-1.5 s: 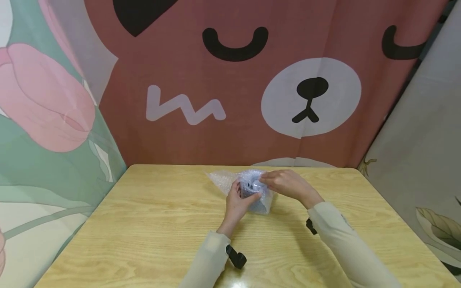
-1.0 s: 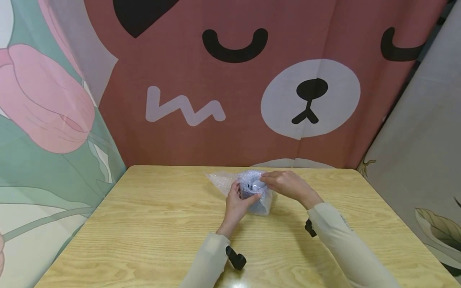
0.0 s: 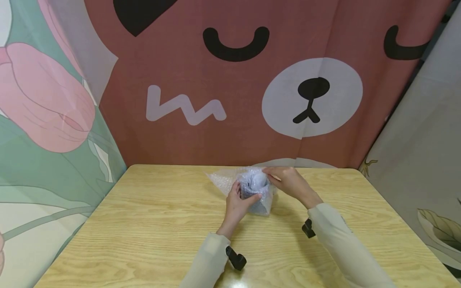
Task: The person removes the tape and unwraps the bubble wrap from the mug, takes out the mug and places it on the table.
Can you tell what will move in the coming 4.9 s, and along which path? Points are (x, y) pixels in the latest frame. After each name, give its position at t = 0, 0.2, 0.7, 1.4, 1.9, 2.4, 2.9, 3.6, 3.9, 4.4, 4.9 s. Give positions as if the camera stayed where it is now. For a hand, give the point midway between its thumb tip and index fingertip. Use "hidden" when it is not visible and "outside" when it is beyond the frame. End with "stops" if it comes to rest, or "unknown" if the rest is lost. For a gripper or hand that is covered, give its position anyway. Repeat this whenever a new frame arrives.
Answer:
right hand: (267, 175) (267, 176) (265, 179) (266, 180) (265, 179) (265, 178) (265, 174) (266, 168) (267, 165) (268, 164) (271, 172)

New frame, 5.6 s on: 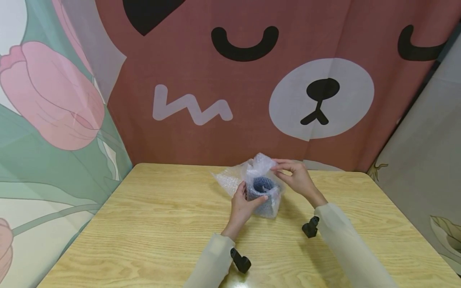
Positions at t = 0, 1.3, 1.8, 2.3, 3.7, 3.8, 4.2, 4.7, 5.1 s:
right hand: (275, 172) (277, 167) (277, 167) (276, 169) (278, 172) (279, 171) (282, 169) (285, 167) (282, 169)

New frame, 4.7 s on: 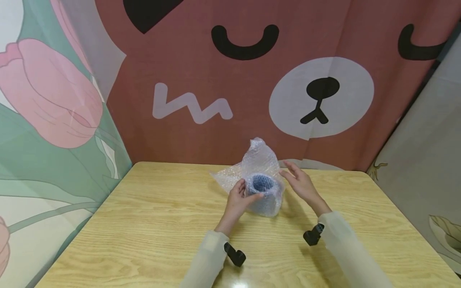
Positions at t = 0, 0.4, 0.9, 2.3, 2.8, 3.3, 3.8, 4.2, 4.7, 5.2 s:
right hand: (284, 165) (281, 168) (275, 182) (273, 191) (276, 191) (274, 190) (275, 189) (277, 188) (280, 187) (284, 185)

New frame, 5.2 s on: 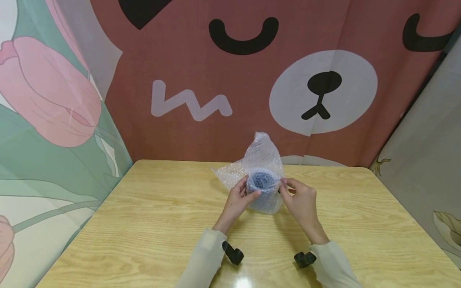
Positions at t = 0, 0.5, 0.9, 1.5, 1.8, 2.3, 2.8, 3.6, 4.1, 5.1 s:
clear bubble wrap sheet: (259, 174) (260, 173) (260, 173) (259, 173) (260, 173) (260, 174) (261, 174) (262, 173) (264, 173) (272, 175)
right hand: (284, 182) (286, 181) (281, 184) (275, 195) (277, 192) (280, 187) (286, 185) (289, 185) (292, 182) (303, 180)

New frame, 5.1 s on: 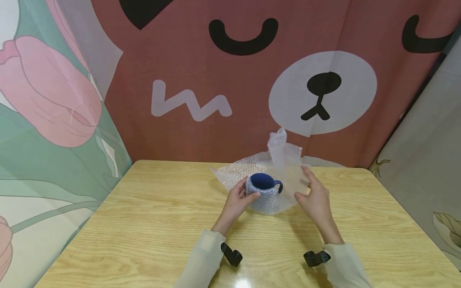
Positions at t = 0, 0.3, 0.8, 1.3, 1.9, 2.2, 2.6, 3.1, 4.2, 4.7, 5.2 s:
clear bubble wrap sheet: (272, 175) (276, 175) (280, 175) (282, 175) (286, 176) (288, 177) (289, 178) (289, 180) stops
right hand: (303, 180) (306, 180) (313, 178) (319, 182) (328, 182) (330, 184) (335, 188) (337, 194) (338, 202) stops

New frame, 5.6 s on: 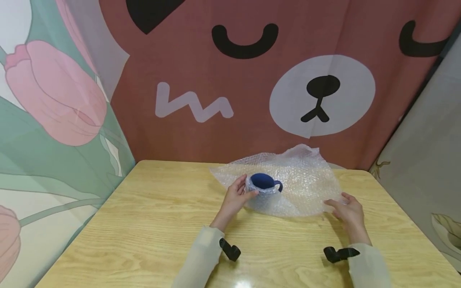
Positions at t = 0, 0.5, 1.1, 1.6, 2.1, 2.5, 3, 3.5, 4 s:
left hand: (254, 183) (248, 180) (245, 174) (248, 174) (250, 176) (252, 179) stops
right hand: (339, 198) (344, 193) (343, 175) (308, 172) (282, 185) (274, 191) stops

